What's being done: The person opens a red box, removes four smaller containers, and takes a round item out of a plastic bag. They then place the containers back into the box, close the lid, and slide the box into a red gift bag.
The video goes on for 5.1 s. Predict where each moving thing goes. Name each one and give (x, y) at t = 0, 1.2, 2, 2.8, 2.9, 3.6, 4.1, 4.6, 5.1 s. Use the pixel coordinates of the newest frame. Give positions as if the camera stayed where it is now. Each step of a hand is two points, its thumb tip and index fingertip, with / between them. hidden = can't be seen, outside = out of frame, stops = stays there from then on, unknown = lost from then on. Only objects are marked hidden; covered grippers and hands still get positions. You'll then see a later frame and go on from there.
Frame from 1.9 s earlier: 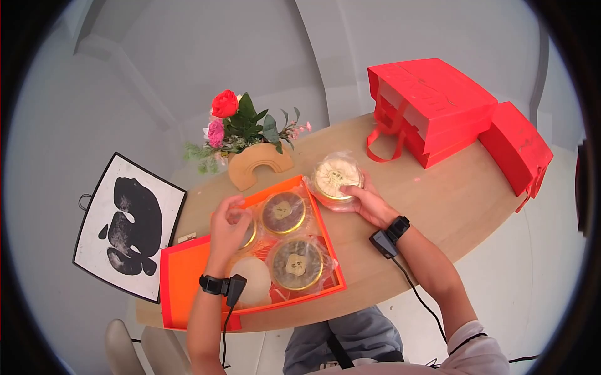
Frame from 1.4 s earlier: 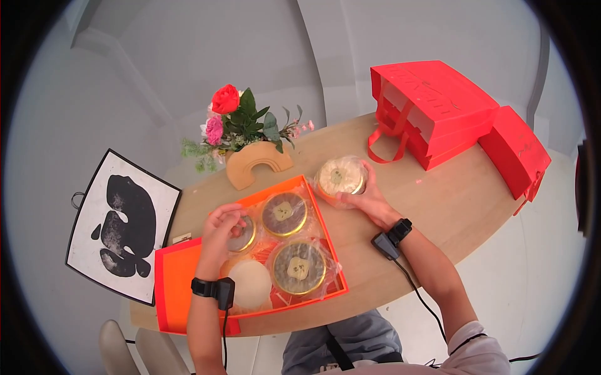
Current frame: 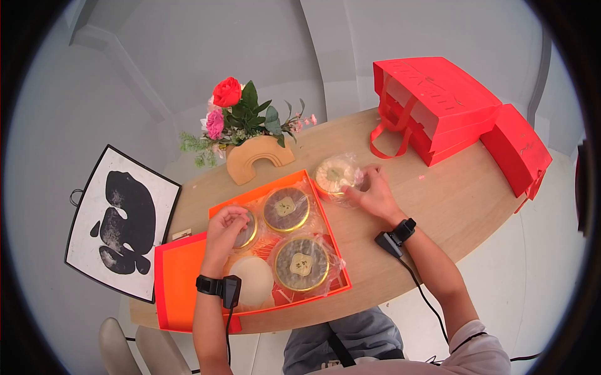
right hand: (348, 189)/(362, 176) (342, 197)/(354, 154) (339, 198)/(317, 156) (345, 202)/(342, 154) (343, 203)/(342, 151) (340, 203)/(346, 148) (338, 202)/(340, 151) (341, 195)/(323, 152) (335, 196)/(313, 162)

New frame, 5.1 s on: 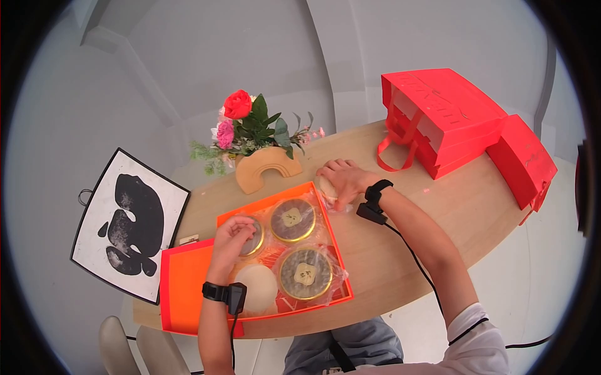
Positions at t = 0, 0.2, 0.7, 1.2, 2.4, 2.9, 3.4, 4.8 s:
gold-rimmed round container with dark red contents: (293, 220) (293, 220) (293, 220) (291, 220) (290, 221) (287, 215) (367, 214) (376, 233)
left hand: (250, 228)/(252, 222) (250, 227)/(252, 223) (251, 226)/(252, 222) (263, 213)/(264, 207) (255, 196)/(267, 203) (252, 195)/(266, 201) (254, 196)/(265, 200) (257, 198)/(266, 202)
right hand: (341, 208)/(320, 174) (333, 210)/(314, 178) (316, 218)/(304, 190) (310, 243)/(284, 205) (309, 242)/(277, 211) (305, 238)/(270, 203) (376, 241)/(351, 192) (400, 210)/(392, 195)

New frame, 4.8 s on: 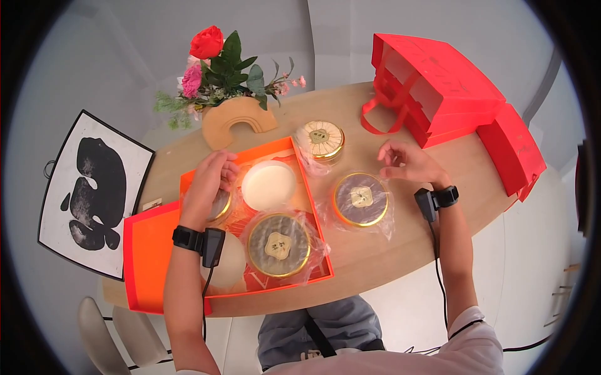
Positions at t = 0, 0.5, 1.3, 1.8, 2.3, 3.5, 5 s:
gold-rimmed round container with dark red contents: (360, 200) (360, 200) (357, 212) (350, 216) (353, 221) (348, 182) (339, 187)
right hand: (387, 176)/(380, 158) (382, 176)/(376, 158) (387, 225)/(353, 181) (358, 231)/(333, 195) (357, 197)/(352, 185) (384, 160)/(382, 151) (353, 217)/(344, 156)

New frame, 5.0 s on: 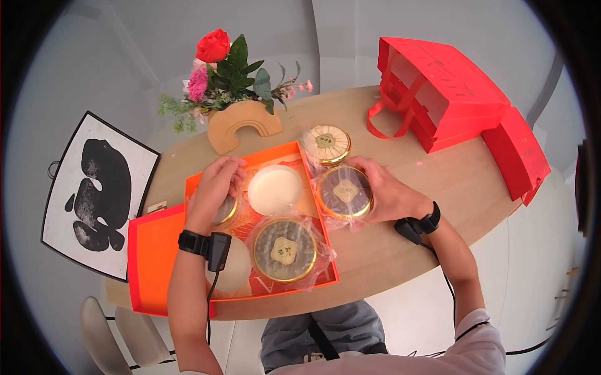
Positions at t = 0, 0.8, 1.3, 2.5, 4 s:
right hand: (359, 222)/(350, 161) (369, 217)/(355, 159) (362, 223)/(352, 155) (353, 229)/(340, 174) (365, 194)/(353, 169)

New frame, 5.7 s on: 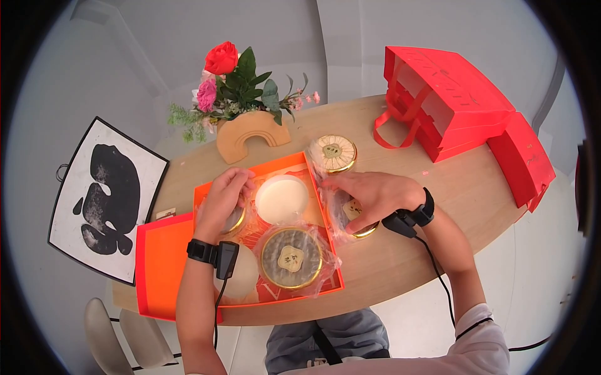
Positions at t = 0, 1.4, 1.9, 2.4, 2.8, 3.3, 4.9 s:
right hand: (352, 228)/(329, 186) (361, 219)/(349, 190) (371, 234)/(343, 172) (366, 239)/(330, 180) (367, 238)/(323, 184) (354, 215)/(325, 164) (334, 207)/(325, 193)

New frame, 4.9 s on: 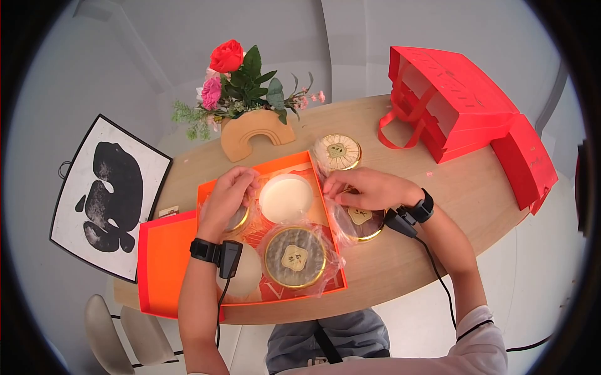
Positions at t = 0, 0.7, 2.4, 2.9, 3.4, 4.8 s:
right hand: (339, 207)/(330, 192) (331, 240)/(311, 217) (318, 278)/(270, 245) (317, 277)/(270, 246) (319, 277)/(273, 246) (322, 278)/(288, 248)

